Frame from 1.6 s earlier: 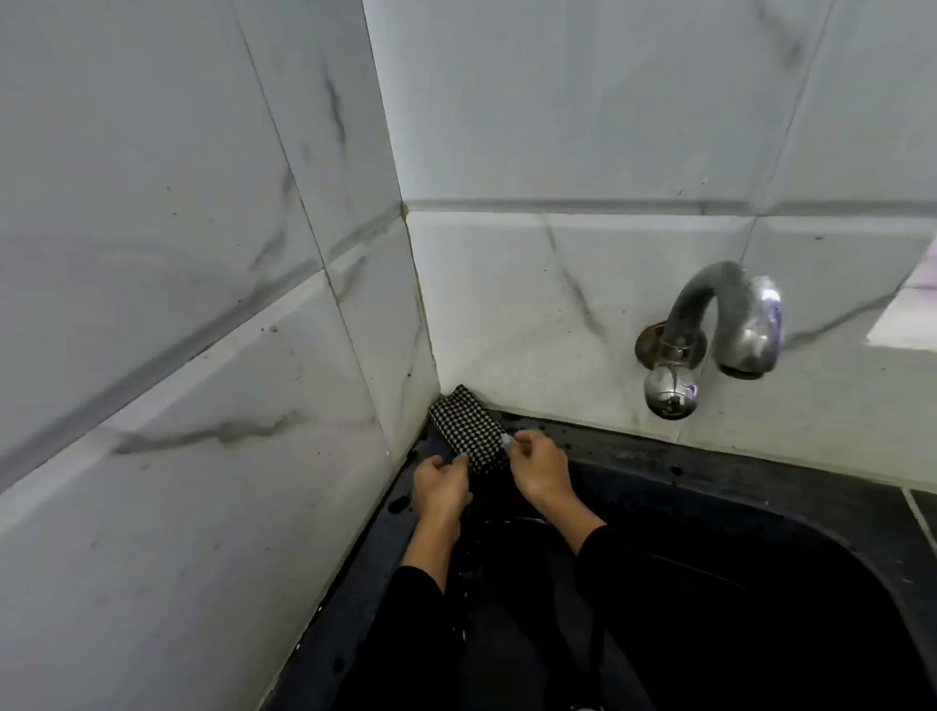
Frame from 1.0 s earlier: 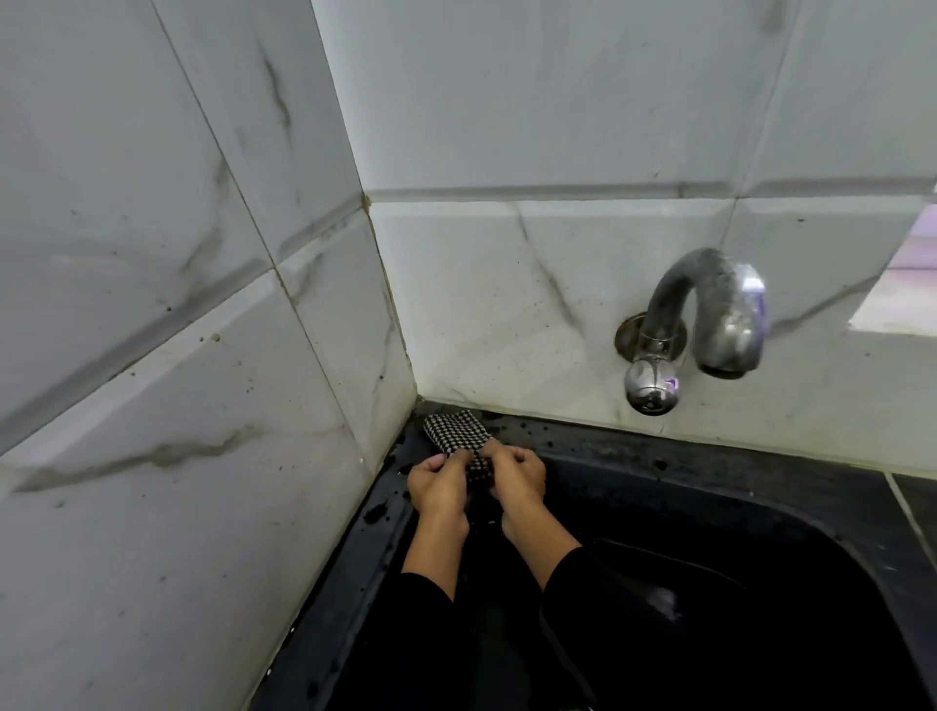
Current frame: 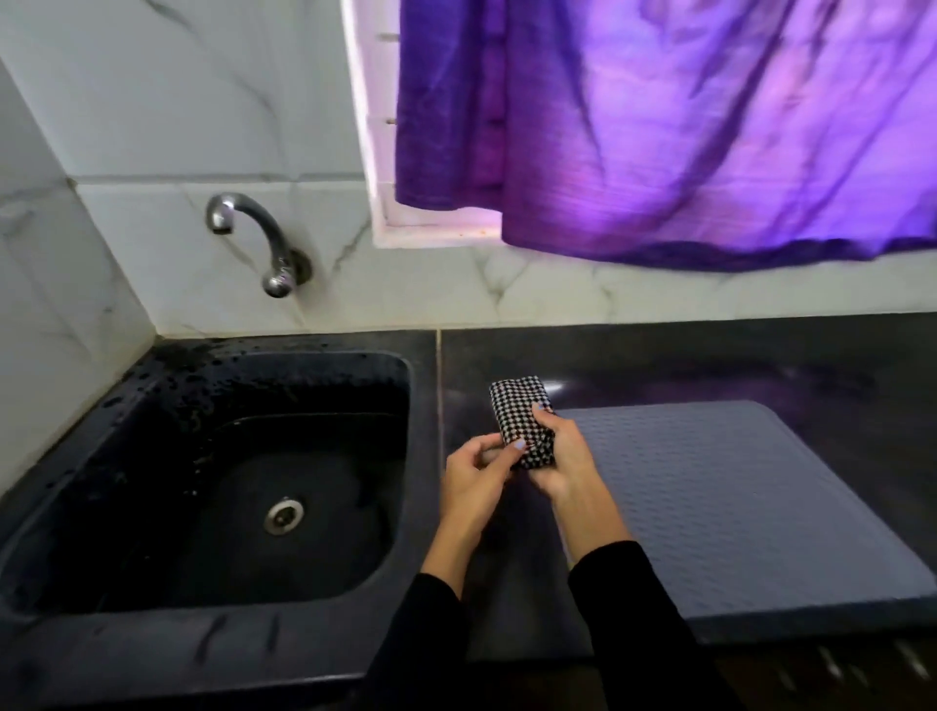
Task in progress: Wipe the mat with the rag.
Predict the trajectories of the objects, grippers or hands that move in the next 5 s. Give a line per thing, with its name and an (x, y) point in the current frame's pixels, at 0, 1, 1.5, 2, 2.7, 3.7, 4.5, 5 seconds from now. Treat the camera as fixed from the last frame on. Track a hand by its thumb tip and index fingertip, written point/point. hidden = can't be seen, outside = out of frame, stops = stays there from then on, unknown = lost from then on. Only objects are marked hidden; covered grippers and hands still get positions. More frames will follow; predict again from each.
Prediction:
black and white checkered rag: (523, 419) (586, 460) (597, 448) (621, 422) (655, 422) (633, 429) (637, 427) (598, 435)
left hand: (523, 445)/(514, 440) (546, 446)/(527, 415) (552, 445)/(531, 418) (557, 445)/(530, 417) (551, 443)/(531, 416) (554, 443)/(537, 418) stops
right hand: (528, 413)/(515, 410) (600, 477)/(592, 461) (586, 480)/(599, 437) (627, 439)/(617, 412) (662, 420)/(650, 403) (630, 452)/(621, 419) (642, 457)/(620, 421) (620, 449)/(587, 431)

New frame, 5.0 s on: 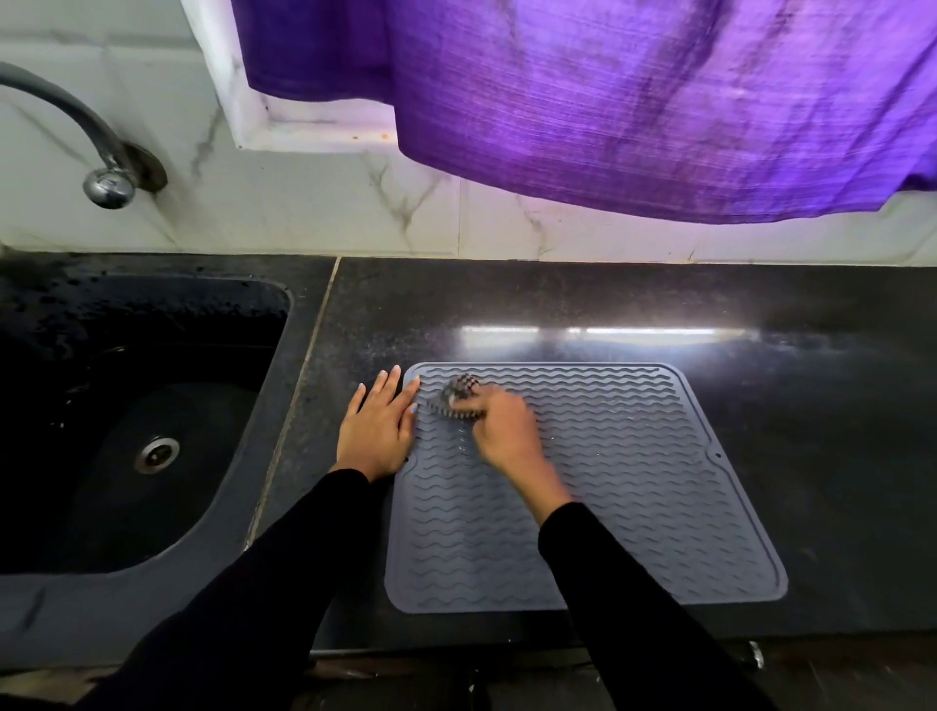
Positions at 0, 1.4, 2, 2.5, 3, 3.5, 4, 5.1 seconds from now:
black and white checkered rag: (461, 399) (504, 376) (575, 381) (546, 390) (581, 396) (642, 398) (610, 399) (676, 436)
right hand: (483, 417)/(451, 393) (530, 402)/(508, 373) (580, 374)/(568, 359) (549, 423)/(535, 383) (562, 424)/(564, 387) (651, 390)/(634, 382) (620, 410)/(607, 380) (679, 452)/(690, 414)

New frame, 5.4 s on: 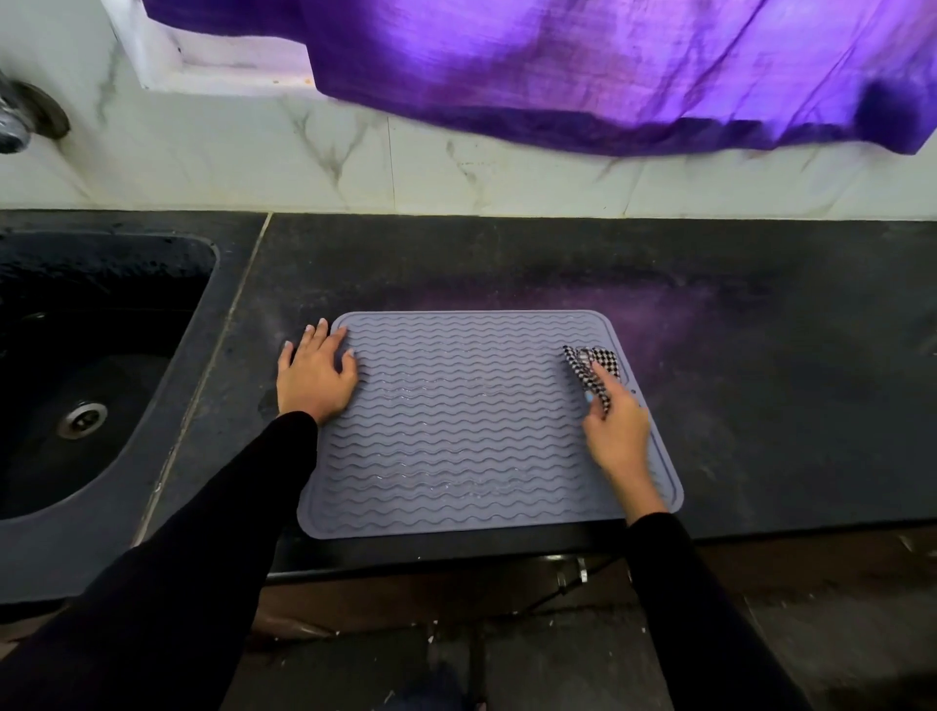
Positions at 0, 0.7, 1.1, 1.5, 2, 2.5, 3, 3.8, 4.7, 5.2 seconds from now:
black and white checkered rag: (593, 371) (617, 397) (641, 391) (600, 425) (533, 422) (512, 431) (441, 433) (415, 432) (374, 448) (369, 459)
left hand: (350, 354)/(341, 328) (343, 396)/(329, 365) (331, 403)/(329, 370) (330, 404)/(331, 372) (330, 408)/(333, 376) (332, 413)/(327, 376) (324, 424)/(314, 388) (317, 427)/(315, 389) (317, 426)/(315, 386) (314, 440)/(311, 397)
right hand: (598, 398)/(599, 360) (609, 430)/(616, 389) (646, 412)/(652, 386) (605, 453)/(605, 417) (532, 455)/(538, 415) (524, 448)/(525, 416) (442, 476)/(437, 418) (411, 473)/(412, 417) (409, 474)/(372, 447) (407, 525)/(364, 496)

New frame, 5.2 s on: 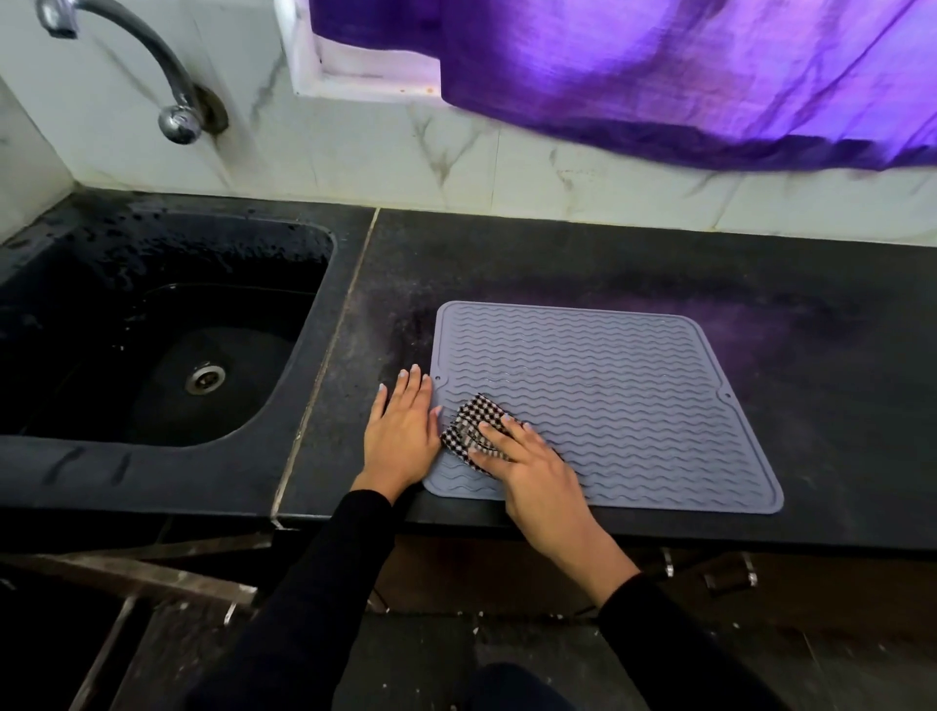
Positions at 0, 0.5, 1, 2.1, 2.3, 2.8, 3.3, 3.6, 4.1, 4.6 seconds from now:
black and white checkered rag: (479, 431) (498, 398) (522, 430) (475, 392) (484, 396) (511, 358) (555, 410) (579, 342) (554, 390) (490, 368)
left hand: (438, 407)/(424, 372) (434, 404)/(424, 371) (435, 406)/(425, 372) (444, 386)/(443, 345) (445, 384)/(446, 349) (444, 385)/(446, 349) (443, 387)/(446, 348) (445, 371)/(443, 344) stops
right hand: (510, 495)/(473, 464) (529, 420)/(494, 393) (542, 460)/(521, 437) (501, 419)/(468, 379) (504, 424)/(475, 390) (547, 384)/(505, 353) (588, 424)/(554, 415) (603, 370)/(573, 338) (546, 365)/(529, 370) (507, 398)/(484, 364)

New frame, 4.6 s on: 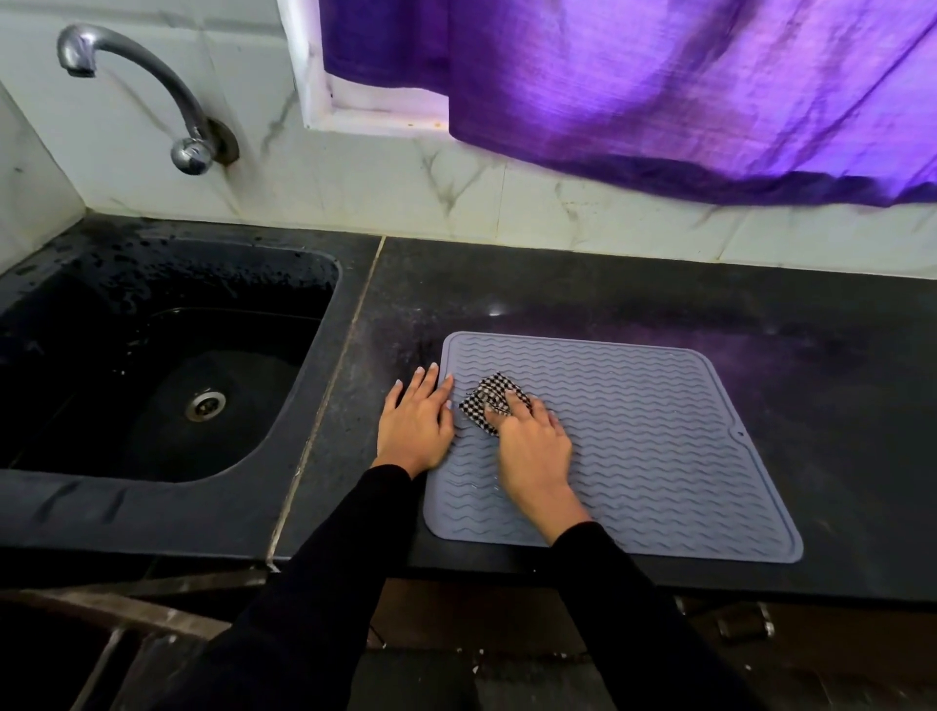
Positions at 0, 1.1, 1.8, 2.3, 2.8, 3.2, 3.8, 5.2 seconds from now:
black and white checkered rag: (495, 403) (543, 395) (578, 397) (530, 401) (551, 397) (616, 409) (586, 399) (626, 402)
left hand: (448, 403)/(449, 370) (445, 401)/(449, 371) (446, 403)/(449, 371) (446, 401)/(448, 375) (450, 402)/(449, 374) (454, 404)/(449, 374) (466, 370)/(448, 342) (466, 369)/(452, 339)
right hand: (513, 435)/(489, 399) (573, 401)/(549, 383) (607, 420)/(586, 394) (556, 425)/(527, 393) (584, 419)/(552, 383) (637, 429)/(617, 409) (602, 429)/(582, 395) (643, 430)/(641, 392)

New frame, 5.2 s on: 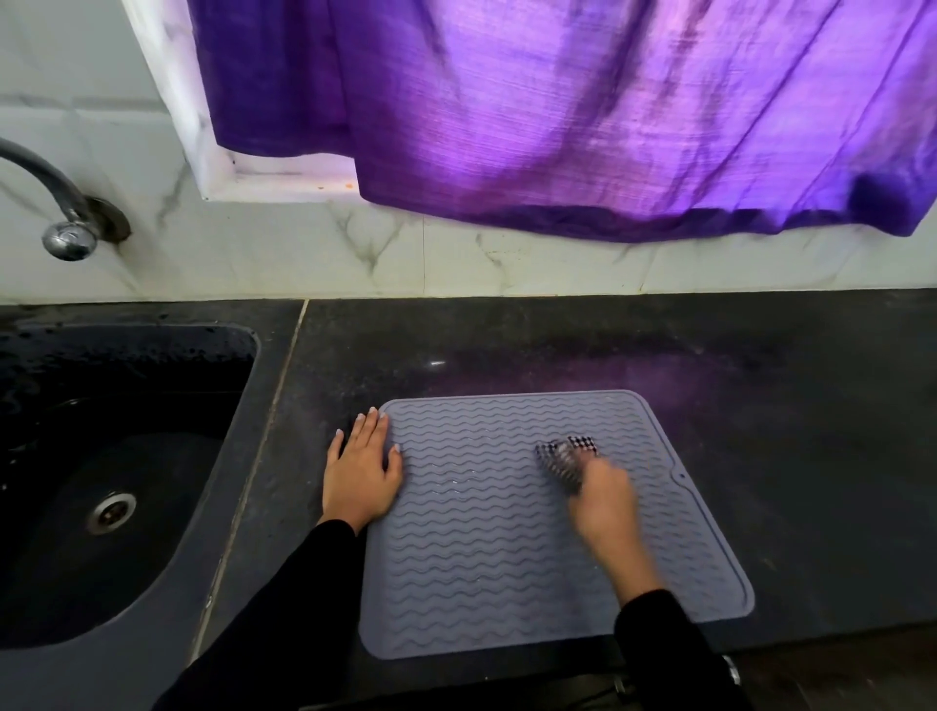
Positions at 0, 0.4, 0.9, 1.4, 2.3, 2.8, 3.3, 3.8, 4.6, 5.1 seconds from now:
black and white checkered rag: (565, 459) (568, 477) (572, 459) (600, 435) (534, 407) (437, 411) (419, 398) (463, 385) (490, 422) (502, 468)
right hand: (585, 489)/(579, 446) (586, 513)/(559, 456) (573, 494)/(565, 445) (596, 448)/(603, 424) (531, 416)/(529, 389) (458, 437)/(441, 398) (439, 418)/(422, 380) (450, 371)/(455, 363) (496, 433)/(490, 396) (501, 491)/(485, 445)

